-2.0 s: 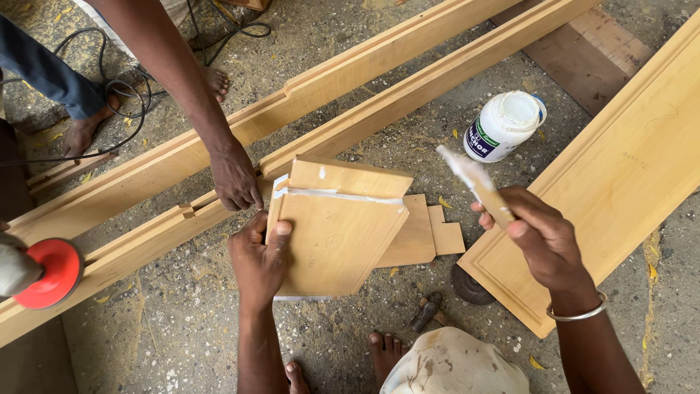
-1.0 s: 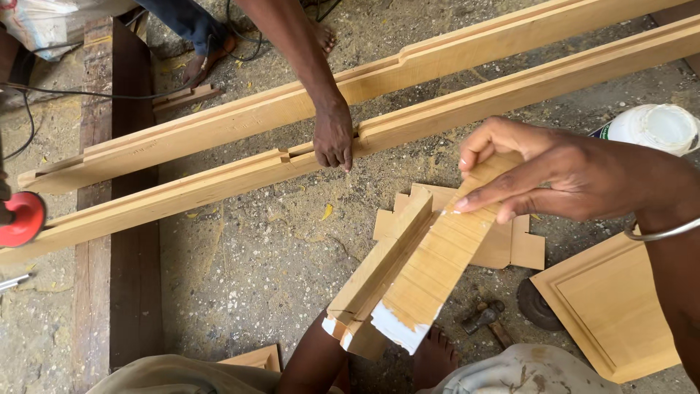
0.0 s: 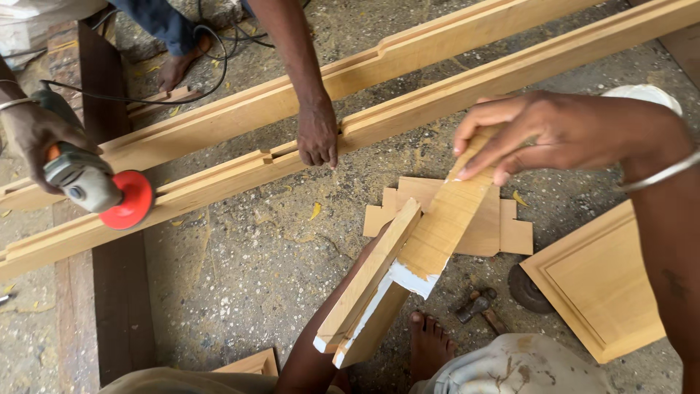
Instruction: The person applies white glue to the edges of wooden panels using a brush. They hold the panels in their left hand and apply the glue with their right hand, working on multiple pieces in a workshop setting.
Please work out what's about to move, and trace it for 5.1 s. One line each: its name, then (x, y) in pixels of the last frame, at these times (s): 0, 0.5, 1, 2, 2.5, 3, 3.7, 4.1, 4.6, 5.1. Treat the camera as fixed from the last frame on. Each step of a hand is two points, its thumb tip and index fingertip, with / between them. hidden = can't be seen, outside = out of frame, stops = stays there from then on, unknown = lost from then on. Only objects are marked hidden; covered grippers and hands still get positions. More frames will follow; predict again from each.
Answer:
small wooden panel with glued tenons: (370, 285) (377, 263) (411, 167) (374, 219) (353, 214) (349, 212) (347, 209) (348, 211) (349, 215) (352, 215)
flat wooden glue spreader stick: (448, 217) (534, 134) outside outside (559, 162) (438, 159) (429, 164) (475, 202) (448, 167) (432, 151)
left hand: (407, 211)/(427, 221) (381, 193)/(405, 197) (391, 109)/(363, 147) (360, 163)/(338, 186) (342, 165)/(320, 199) (347, 163)/(325, 202) (344, 163)/(322, 200) (341, 164)/(320, 200) (345, 167)/(325, 201) (345, 167)/(327, 202)
right hand: (499, 187)/(461, 185) (611, 154)/(590, 137) outside outside (608, 192)/(586, 186) (468, 198)/(462, 176) (464, 207)/(447, 177) (505, 242)/(491, 214) (467, 210)/(455, 186) (459, 190)/(440, 169)

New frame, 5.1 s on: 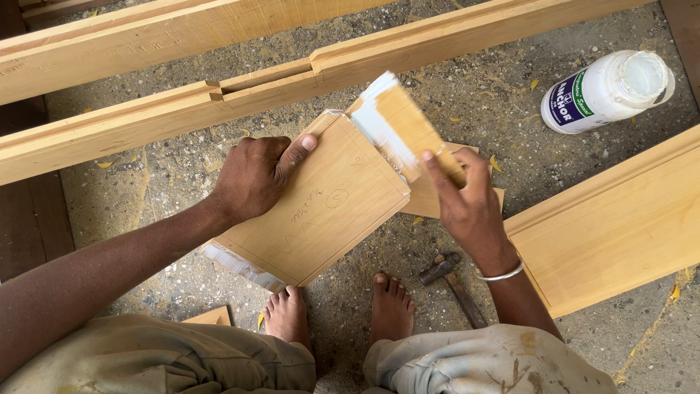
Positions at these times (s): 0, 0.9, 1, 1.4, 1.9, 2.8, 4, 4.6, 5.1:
small wooden panel with glued tenons: (314, 200) (312, 202) (313, 201) (312, 196) (308, 201) (303, 88) (290, 142) (306, 156) (319, 167)
flat wooden glue spreader stick: (416, 129) (439, 117) (433, 144) (437, 181) (443, 160) (480, 171) (431, 233) (349, 303) (337, 243)
left hand: (310, 141)/(283, 180) (308, 142)/(281, 180) (306, 141)/(279, 181) (301, 136)/(274, 180) (295, 142)/(271, 179) (137, 30)/(201, 16) (97, 56)/(226, 68) (132, 56)/(261, 82) (168, 79)/(285, 92)
right hand: (440, 177)/(424, 153) (459, 173)/(449, 149) (452, 194)/(440, 174) (458, 219)/(449, 200) (461, 211)/(455, 188) (458, 266)/(474, 200) (475, 280)/(450, 256) (430, 308)/(400, 292) (400, 287)/(380, 255)

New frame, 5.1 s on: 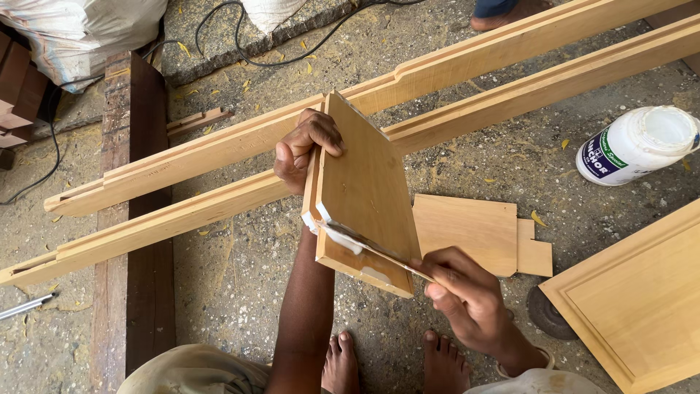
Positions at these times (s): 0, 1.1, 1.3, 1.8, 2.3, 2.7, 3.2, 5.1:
small wooden panel with glued tenons: (363, 195) (351, 189) (347, 191) (340, 187) (347, 193) (391, 87) (377, 124) hidden
flat wooden glue spreader stick: (381, 254) (387, 260) (391, 308) (415, 289) (513, 191) (553, 79) (555, 53) (531, 144)
left hand: (276, 148)/(340, 150) (252, 148)/(319, 150) (244, 151)/(313, 152) (231, 151)/(300, 151) (234, 132)/(297, 142) (316, 40)/(349, 19) (363, 112)/(357, 108) unknown
right hand: (433, 287)/(416, 264) (439, 292)/(425, 267) (450, 307)/(435, 293) (468, 299)/(447, 287) (490, 268)/(489, 219) (436, 174)/(480, 131) (442, 128)/(472, 110) (485, 204)/(492, 194)

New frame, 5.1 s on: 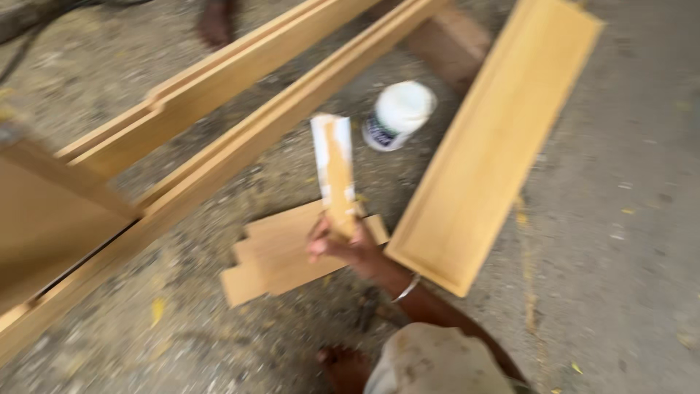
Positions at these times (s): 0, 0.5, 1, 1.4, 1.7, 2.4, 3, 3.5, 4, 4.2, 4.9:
small wooden panel with glued tenons: hidden hidden hidden outside outside outside outside outside (29, 209) (16, 217) (29, 218)
flat wooden glue spreader stick: (336, 175) (347, 180) (341, 192) (363, 187) (361, 187) (357, 190) (354, 191) (345, 196) (336, 196) (340, 195) (304, 200)
right hand: (320, 246)/(323, 231) (324, 244)/(330, 231) (322, 254)/(324, 243) (348, 246)/(349, 234) (346, 246)/(347, 233) (342, 251)/(344, 238) (339, 251)/(340, 239) (333, 257)/(335, 244) (325, 258)/(326, 247) (327, 255)/(328, 243) (303, 262)/(304, 253)

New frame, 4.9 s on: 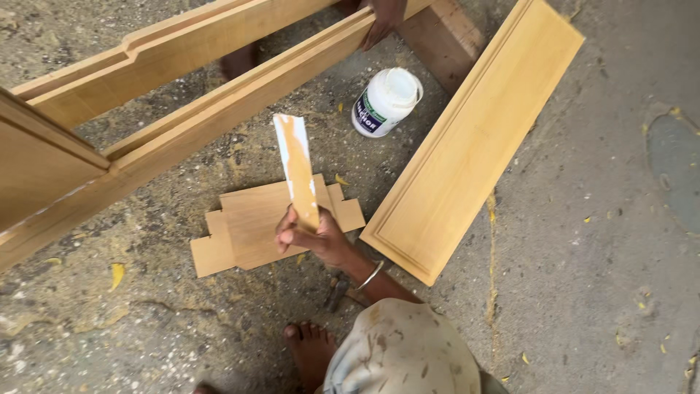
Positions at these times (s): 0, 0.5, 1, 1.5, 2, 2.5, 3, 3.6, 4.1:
small wooden panel with glued tenons: outside outside (44, 165) (2, 159) stops
flat wooden glue spreader stick: (297, 172) (323, 186) (336, 186) (326, 195) (329, 198) (313, 209) (313, 220) stops
right hand: (291, 234)/(292, 225) (314, 245)/(317, 235) (320, 242)/(323, 231) (314, 252)/(317, 240) (316, 254)/(318, 242) (306, 265)/(310, 253) (308, 270)/(312, 260) stops

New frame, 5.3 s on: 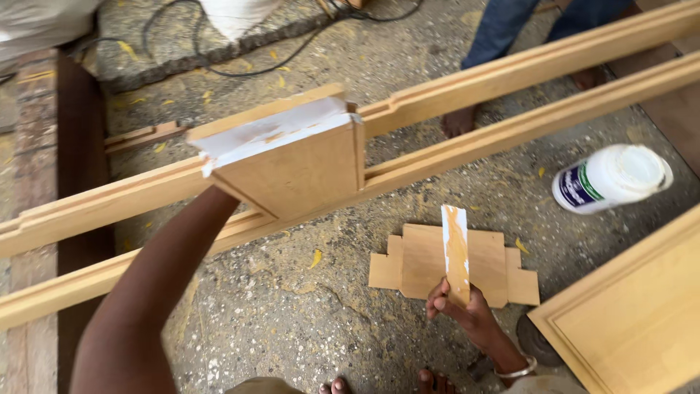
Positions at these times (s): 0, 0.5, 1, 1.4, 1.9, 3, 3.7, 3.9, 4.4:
flat wooden glue spreader stick: (456, 253) (448, 259) (453, 260) (451, 255) (442, 247) (441, 255) (440, 256) (438, 259) (431, 258)
left hand: (290, 153)/(291, 148) (264, 147)/(276, 148) (259, 157)/(272, 159) (240, 176)/(244, 169) (5, 209)/(139, 114) (155, 205)/(83, 103) (208, 187)/(138, 83) (218, 179)/(162, 54) (348, 140)/(362, 47)
right hand: (438, 301)/(442, 295) (433, 305)/(437, 297) (438, 305)/(441, 297) (434, 302)/(436, 295) (427, 296)/(427, 289) (431, 303)/(430, 293) (430, 302)/(429, 295) (429, 305)/(429, 297) (423, 305)/(426, 298)

